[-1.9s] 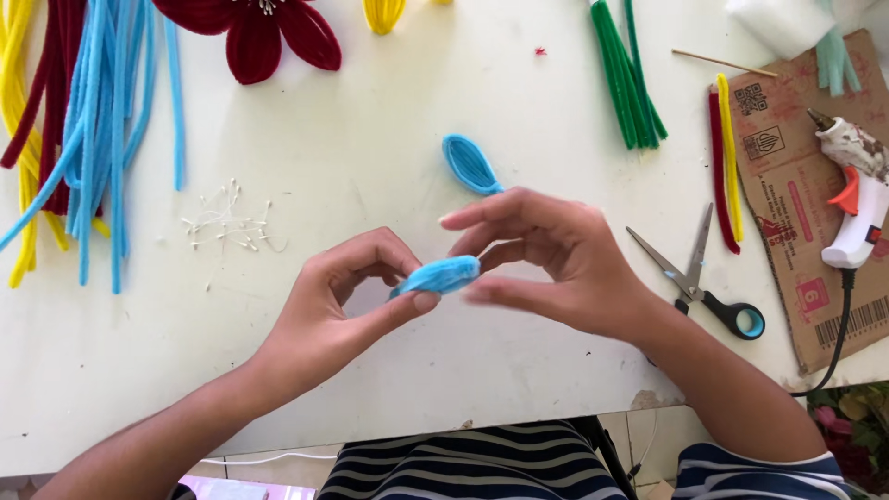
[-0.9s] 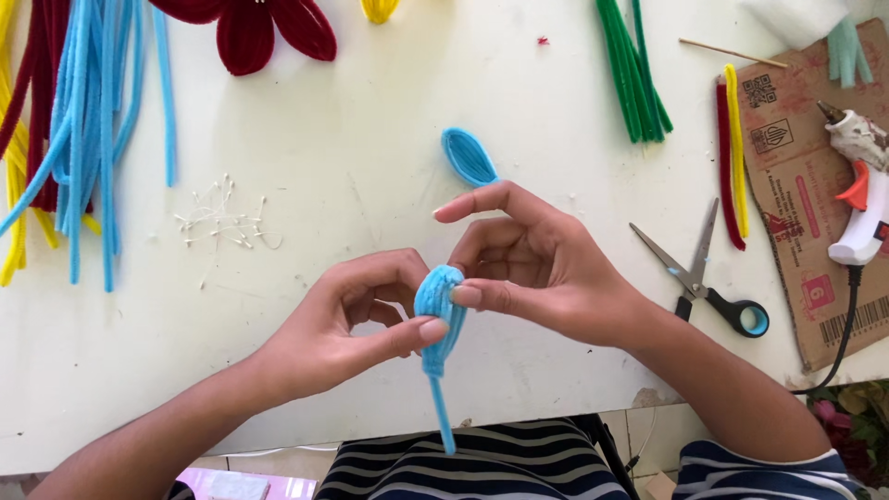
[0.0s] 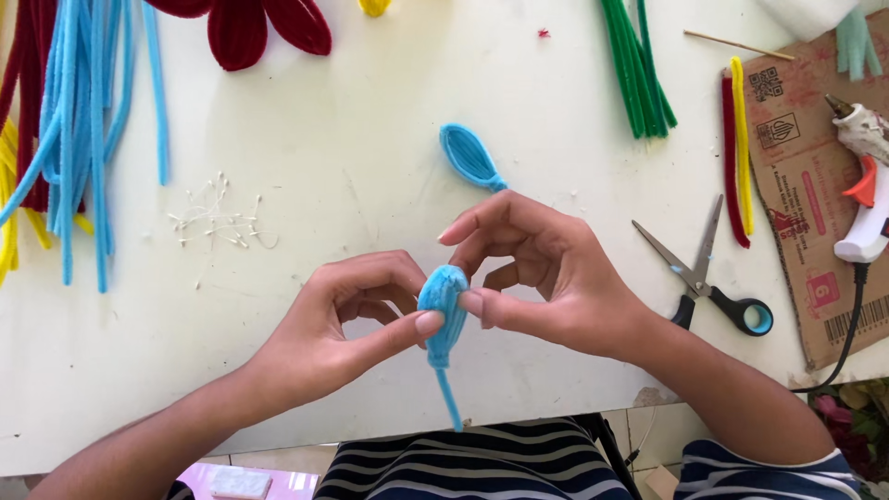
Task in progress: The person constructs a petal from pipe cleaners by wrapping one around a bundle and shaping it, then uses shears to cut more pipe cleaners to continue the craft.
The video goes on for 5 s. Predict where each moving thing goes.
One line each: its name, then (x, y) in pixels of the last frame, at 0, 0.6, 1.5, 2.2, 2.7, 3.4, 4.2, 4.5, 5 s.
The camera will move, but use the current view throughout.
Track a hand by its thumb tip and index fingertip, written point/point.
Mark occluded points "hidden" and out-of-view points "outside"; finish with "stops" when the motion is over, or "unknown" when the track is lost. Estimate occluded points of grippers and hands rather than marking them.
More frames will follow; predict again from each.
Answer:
blue pipe cleaner petal: (442, 308) (450, 278) (451, 287) (463, 314) (463, 301) (458, 273) (438, 293) (442, 293) (429, 294)
left hand: (440, 317)/(442, 320) (452, 333)/(450, 325) (451, 342)/(433, 337) (458, 365)/(441, 362) (454, 350)/(444, 344) (460, 314)/(459, 332) (456, 305)/(457, 310) (460, 311)/(467, 303) (449, 313)/(446, 314)
right hand: (462, 299)/(449, 246) (469, 263)/(455, 210) (470, 265)/(442, 212) (452, 285)/(432, 230) (461, 263)/(440, 233) (463, 275)/(471, 257) (455, 285)/(423, 245) (452, 302)/(423, 247) (455, 292)/(433, 237)

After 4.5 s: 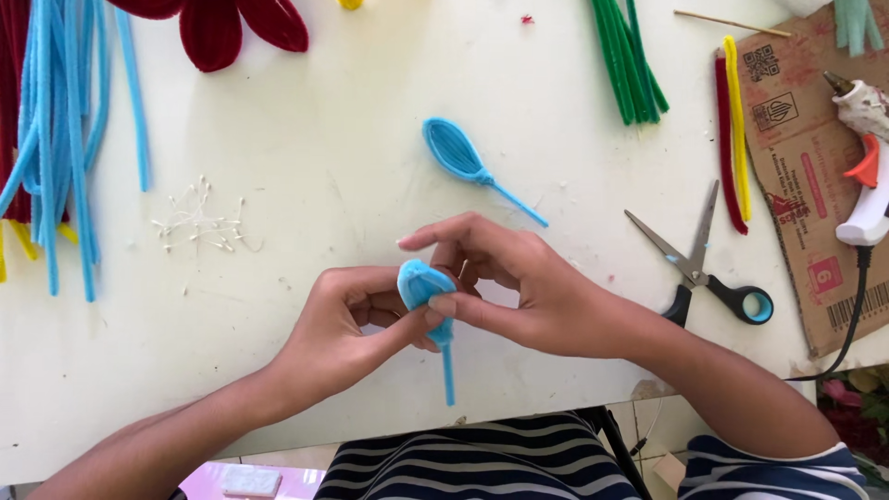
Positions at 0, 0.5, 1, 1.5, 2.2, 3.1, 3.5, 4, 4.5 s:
blue pipe cleaner petal: (426, 294) (413, 296) (434, 292) (428, 308) (438, 314) (455, 291) (371, 232) (387, 246) (419, 255)
left hand: (445, 312)/(454, 303) (436, 313)/(434, 315) (452, 312)/(453, 317) (441, 301)/(454, 306) (447, 324)/(460, 333) (448, 339)/(460, 343) (414, 270)/(401, 261) (363, 255)/(372, 251) (400, 274)/(430, 264)
right hand: (435, 303)/(404, 248) (439, 293)/(413, 238) (427, 299)/(412, 241) (447, 281)/(417, 282) (423, 322)/(410, 294) (454, 297)/(445, 263) (429, 310)/(427, 275) (437, 274)/(431, 265) (450, 269)/(451, 269)

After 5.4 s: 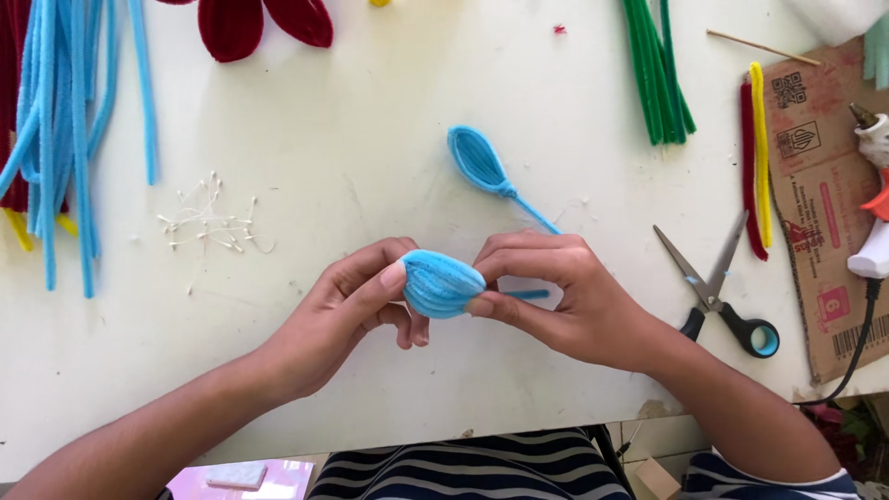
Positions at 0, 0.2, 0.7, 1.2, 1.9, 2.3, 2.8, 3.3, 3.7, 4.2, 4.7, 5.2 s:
blue pipe cleaner petal: (442, 283) (441, 284) (442, 303) (446, 304) (452, 246) (447, 263) (470, 266) (465, 273) (460, 283) (454, 288) (469, 322) (474, 337)
left hand: (400, 269)/(429, 288) (398, 270)/(421, 296) (407, 272)/(429, 311) (400, 273)/(435, 307) (408, 285)/(439, 285) (420, 288)/(435, 287) (452, 336)/(443, 298) (447, 328)/(439, 306) (453, 341)/(445, 308) (446, 347)/(449, 317) (469, 362)/(481, 372) (471, 393)/(469, 380)
right hand: (469, 308)/(463, 300) (474, 308)/(465, 299) (477, 325)/(471, 312) (486, 324)/(473, 307) (499, 279)/(473, 274) (458, 314)/(447, 293) (469, 316)/(466, 286) (478, 301)/(484, 306) (475, 312)/(475, 310) (515, 263)/(500, 200) (466, 323)/(461, 277) (479, 323)/(458, 284)

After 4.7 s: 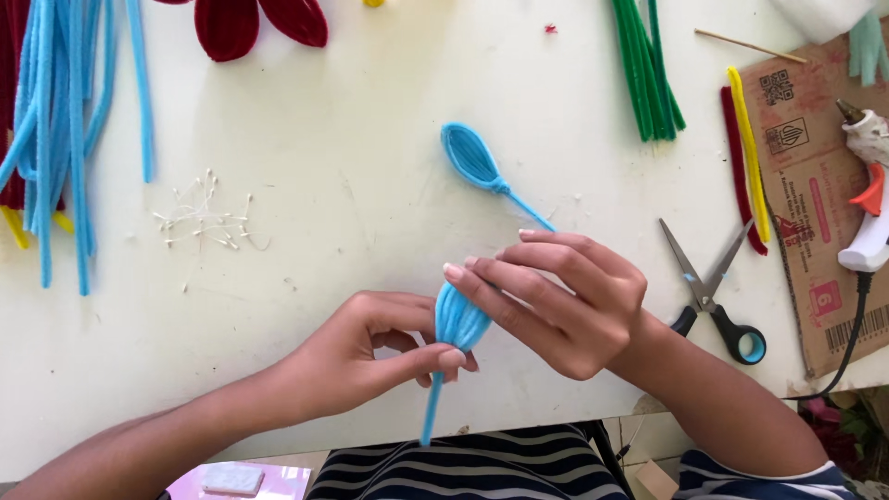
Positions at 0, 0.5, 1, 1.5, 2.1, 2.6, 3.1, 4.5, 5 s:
blue pipe cleaner petal: (461, 314) (467, 329) (479, 315) (480, 333) (427, 279) (400, 262) (431, 292) (441, 297) (439, 298)
left hand: (462, 354)/(475, 364) (464, 385)/(462, 373) (458, 360)/(465, 331) (468, 366)/(457, 364) (447, 338)/(430, 305) (369, 250)/(382, 262) (408, 285)/(408, 305) (403, 276)/(405, 326) (403, 278)/(417, 315)
right hand: (458, 314)/(453, 268) (471, 314)/(450, 275) (479, 281)/(476, 256) (475, 304)/(466, 279) (495, 258)/(475, 226) (460, 277)/(453, 266) (461, 318)/(458, 294) (477, 321)/(467, 313) (473, 322)/(462, 317)

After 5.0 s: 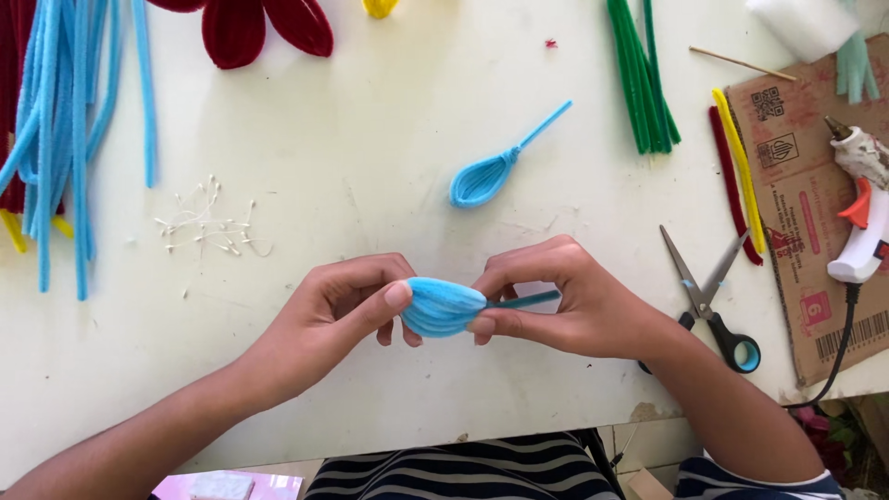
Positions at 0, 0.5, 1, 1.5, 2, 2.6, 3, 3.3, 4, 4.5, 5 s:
blue pipe cleaner petal: (442, 307) (440, 306) (425, 264) (417, 290) (407, 318) (422, 277) (440, 299) (453, 311) (387, 281) (418, 172) (422, 181)
left hand: (407, 288)/(420, 324) (388, 266)/(423, 321) (382, 247)/(408, 278) (383, 254)/(411, 293) (435, 323)/(456, 288) (437, 317)/(446, 303) (444, 326)/(450, 320) (469, 345)/(480, 362) (420, 300)/(460, 300) (273, 190)/(241, 141) (81, 110)/(46, 98)
right hand: (475, 331)/(464, 326) (479, 329)/(465, 320) (470, 293)/(448, 277) (467, 304)/(447, 312) (469, 303)/(450, 335) (453, 324)/(453, 336) (450, 336)/(452, 273) (453, 315)/(448, 304) (459, 335)/(434, 254) (468, 152)/(466, 148) (551, 279)/(527, 271)

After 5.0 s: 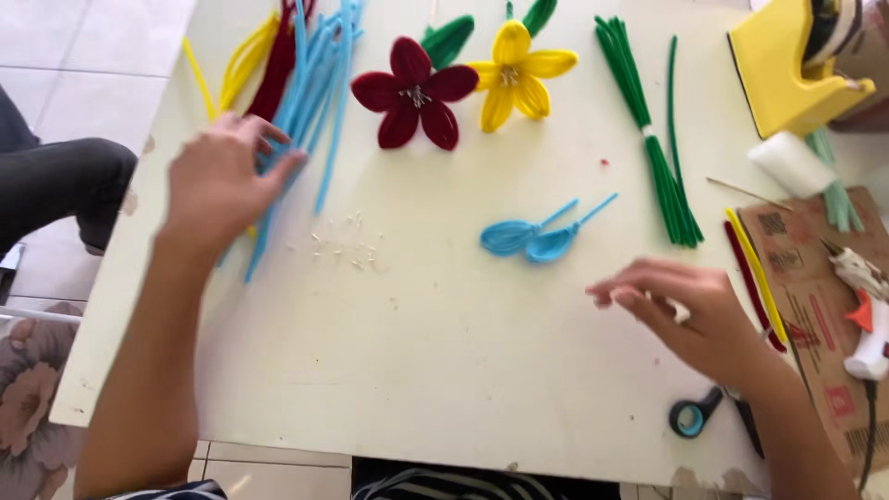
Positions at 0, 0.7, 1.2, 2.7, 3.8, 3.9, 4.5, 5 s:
pair of blue pipe cleaners: hidden (228, 100) (552, 295) (545, 341) stops
single blue pipe cleaner: hidden hidden hidden (228, 82) (532, 265) (563, 334) (582, 288) (597, 278)
left hand: (309, 155)/(284, 146) (222, 84)/(214, 79) (508, 314)/(507, 305) (200, 92)/(191, 99) (451, 296)/(484, 304) (492, 351)/(520, 355) (518, 335)/(545, 359) (520, 343)/(539, 370)
right hand: (615, 299)/(594, 297) (588, 323)/(583, 317) (705, 398)/(722, 363) (684, 402)/(708, 381) (644, 393)/(679, 359) (607, 343)/(603, 316) (595, 299)/(576, 302) (606, 284)/(606, 290)

